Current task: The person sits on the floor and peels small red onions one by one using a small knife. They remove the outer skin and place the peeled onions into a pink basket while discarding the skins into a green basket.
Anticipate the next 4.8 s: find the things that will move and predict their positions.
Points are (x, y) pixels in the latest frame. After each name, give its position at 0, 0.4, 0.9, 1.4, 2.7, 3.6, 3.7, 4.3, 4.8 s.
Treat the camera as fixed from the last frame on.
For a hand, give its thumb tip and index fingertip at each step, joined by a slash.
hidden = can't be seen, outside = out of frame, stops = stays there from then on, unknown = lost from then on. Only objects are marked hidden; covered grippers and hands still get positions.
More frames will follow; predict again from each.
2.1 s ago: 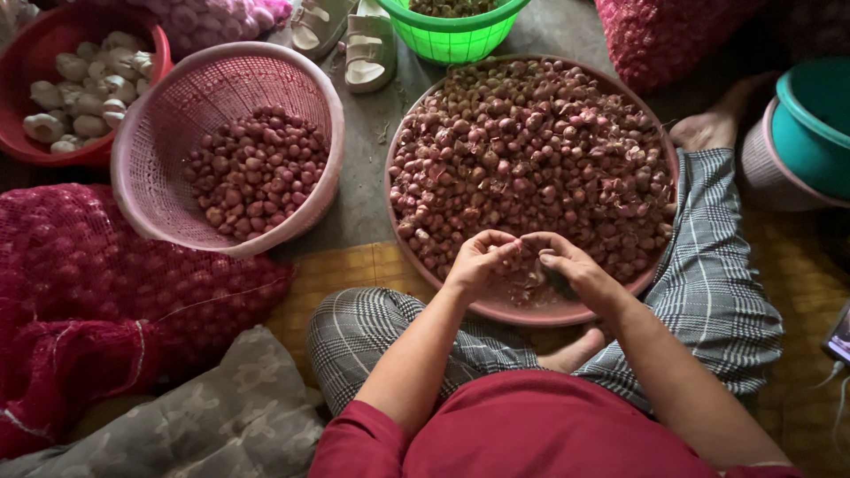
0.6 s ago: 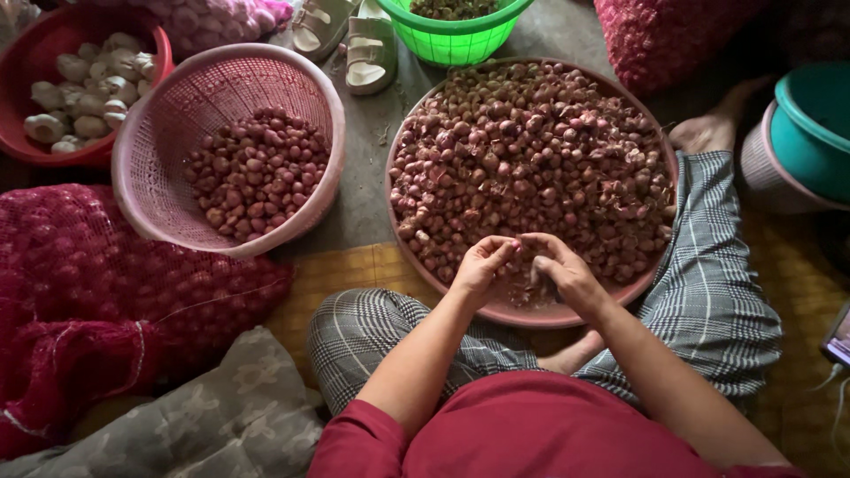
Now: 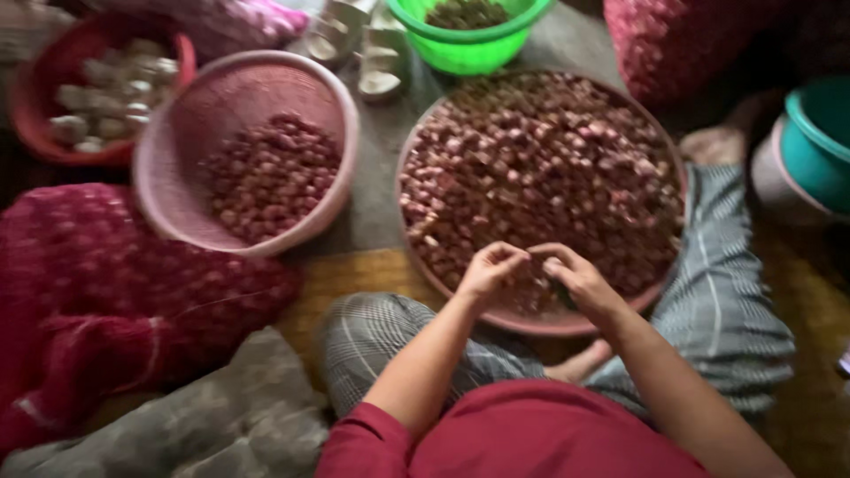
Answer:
small knife with teal handle: (552, 275) (557, 247) (561, 265) (558, 253) (559, 254) (545, 265) (545, 265) (549, 268) (567, 274)
small red onion: (523, 258) (496, 247) hidden hidden hidden hidden hidden hidden hidden
small red onion: hidden hidden hidden hidden (537, 252) (523, 253) (523, 254) (534, 264) (534, 272)
left hand: (522, 257)/(526, 255) (493, 229)/(504, 227) (424, 164)/(406, 148) (483, 208)/(480, 205) (522, 255)/(521, 246) (522, 258)/(517, 246) (523, 259)/(518, 248) (537, 267)/(528, 259) (527, 264)/(530, 264)
right hand: (550, 265)/(535, 254) (544, 254)/(540, 245) (550, 247)/(537, 240) (548, 244)/(536, 235) (541, 253)/(540, 253) (539, 266)/(532, 250) (540, 266)/(532, 253) (546, 263)/(541, 257) (550, 273)/(549, 263)

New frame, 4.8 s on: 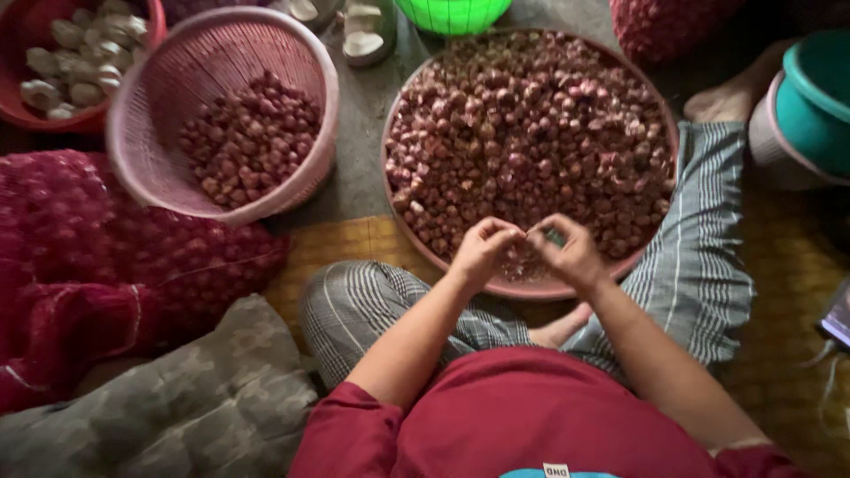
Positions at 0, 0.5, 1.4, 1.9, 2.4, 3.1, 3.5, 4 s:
small knife with teal handle: (551, 238) (543, 235) (530, 229) (544, 232) (552, 230) (531, 236) (537, 235) (531, 231)
small red onion: (519, 238) (493, 230) (501, 243) (505, 250) hidden hidden (494, 229) hidden
left hand: (512, 229)/(515, 230) (495, 223)/(495, 225) (510, 225)/(509, 226) (509, 224)/(517, 226) (515, 236)/(516, 231) (512, 227)/(505, 219) stops
right hand: (534, 238)/(533, 228) (549, 243)/(551, 234) (531, 234)/(523, 220) (525, 234)/(525, 228) (536, 227)/(530, 224) (527, 237)/(524, 217) stops

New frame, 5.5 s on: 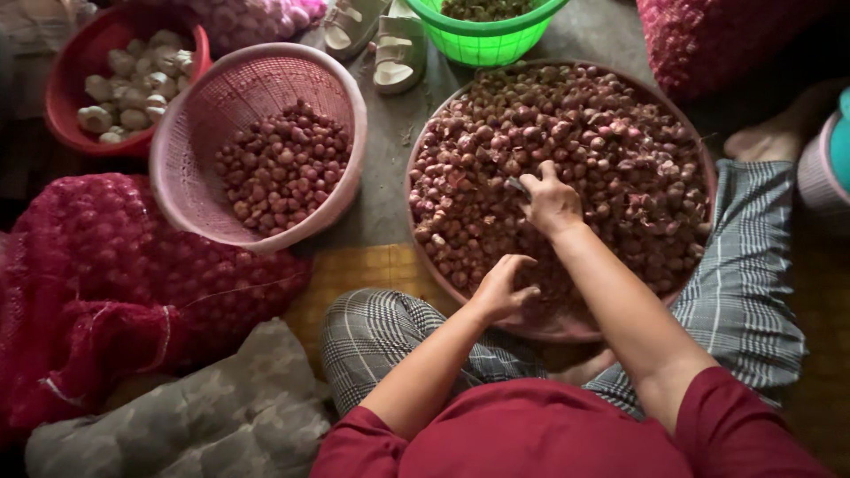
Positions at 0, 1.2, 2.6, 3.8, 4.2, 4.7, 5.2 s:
small knife with teal handle: (518, 187) (514, 192) (521, 220) (545, 248) (563, 231) (549, 226) (569, 232)
small peeled red onion: hidden hidden hidden (528, 250) (542, 232) (519, 235) (477, 221)
left hand: (534, 289)/(532, 263) (555, 290)/(554, 261) (534, 270)/(549, 250) (507, 291)/(511, 280) (512, 247)/(520, 241) (515, 234)/(515, 235) (467, 202)/(479, 210)
right hand: (520, 202)/(522, 182) (521, 197)/(518, 183) (526, 223)/(518, 212) (527, 254)/(527, 252) (548, 223)/(541, 222) (529, 226)/(524, 227) (550, 236)/(545, 229)

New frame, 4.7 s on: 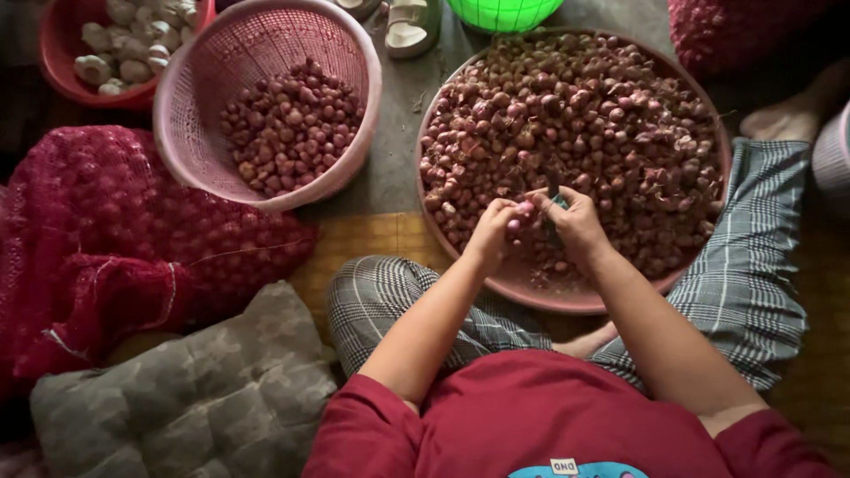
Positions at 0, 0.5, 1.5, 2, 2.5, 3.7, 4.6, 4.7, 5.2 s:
small knife with teal handle: (556, 200) (574, 208) (607, 229) (572, 240) (555, 231) (566, 232) (555, 263) (571, 260) (551, 251)
small peeled red onion: (525, 208) (484, 192) hidden hidden hidden hidden hidden hidden hidden
small red onion: hidden hidden hidden (553, 243) (544, 227) (543, 239) hidden hidden hidden
left hand: (521, 208)/(519, 209) (475, 173)/(486, 181) (506, 217)/(514, 218) (545, 245)/(547, 239) (531, 229)/(534, 227) (542, 246)/(541, 240) (509, 226)/(507, 232) (512, 228)/(510, 228) (511, 240)/(510, 236)
right hand: (537, 200)/(532, 200) (555, 212)/(550, 205) (588, 240)/(593, 230) (558, 249)/(559, 250) (557, 235)/(549, 223) (548, 230)/(560, 240) (552, 273)/(555, 259) (563, 270)/(567, 254) (539, 256)/(547, 246)

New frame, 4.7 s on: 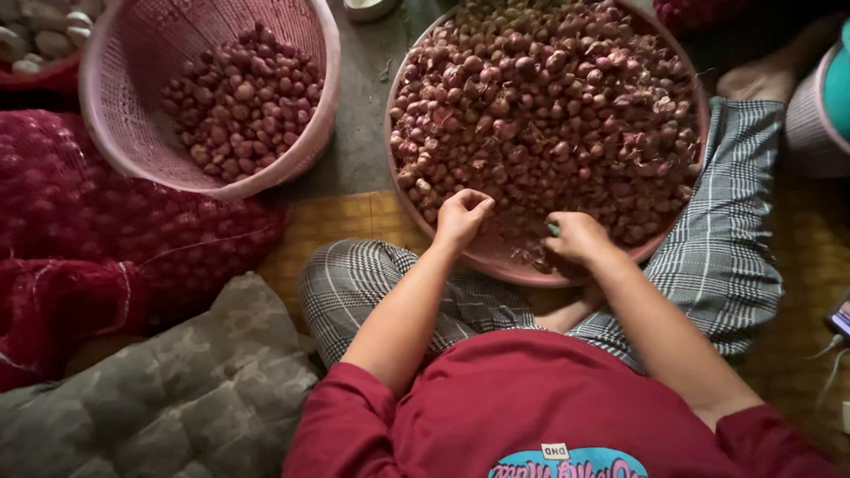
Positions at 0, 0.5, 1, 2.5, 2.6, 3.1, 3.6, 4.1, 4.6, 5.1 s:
small knife with teal handle: (552, 228) (532, 221) (542, 209) (526, 215) (537, 210) (541, 209) (548, 202) (540, 210) (548, 203) (516, 209)
left hand: (492, 199)/(490, 200) (492, 211)/(490, 208) (509, 211)/(507, 209) (494, 201)/(492, 208) (504, 210)/(504, 210) (509, 212)/(511, 208) (508, 207)/(511, 206) (508, 218)/(510, 211) (510, 216)/(509, 213) (501, 207)/(499, 203)
right hand: (545, 240)/(549, 222) (520, 227)/(528, 216) (522, 211)/(523, 212) (513, 225)/(518, 216) (518, 221)/(518, 214) (521, 216)/(519, 211) (525, 208)/(525, 208) (523, 219)/(518, 208) (528, 211)/(524, 203) (522, 216)/(513, 204)

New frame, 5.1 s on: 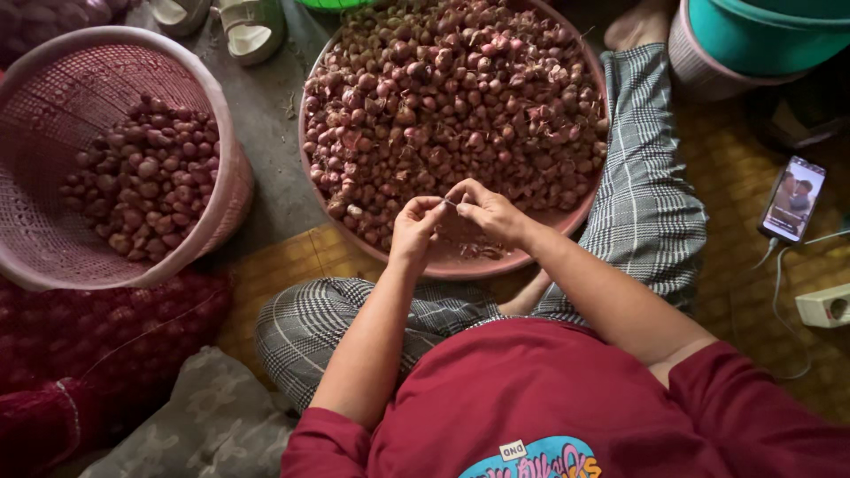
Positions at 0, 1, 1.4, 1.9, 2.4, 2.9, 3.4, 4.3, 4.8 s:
small knife with teal handle: (456, 204) (502, 196) (493, 195) (476, 194) (475, 201) (461, 201) (459, 206) (490, 194) (489, 207)
left hand: (442, 207)/(439, 203) (348, 166)/(345, 156) (430, 212)/(428, 210) (450, 209)/(449, 201) (448, 204)/(441, 197) (450, 203)/(440, 198) (455, 217)/(446, 209) (450, 209)/(458, 194) (436, 197)/(437, 184)
right hand: (463, 210)/(451, 201) (489, 175)/(483, 178) (473, 199)/(473, 195) (460, 204)/(456, 205) (469, 196)/(455, 184) (460, 205)/(450, 195) (460, 205)/(459, 199) (470, 204)/(465, 186) (479, 187)/(465, 172)

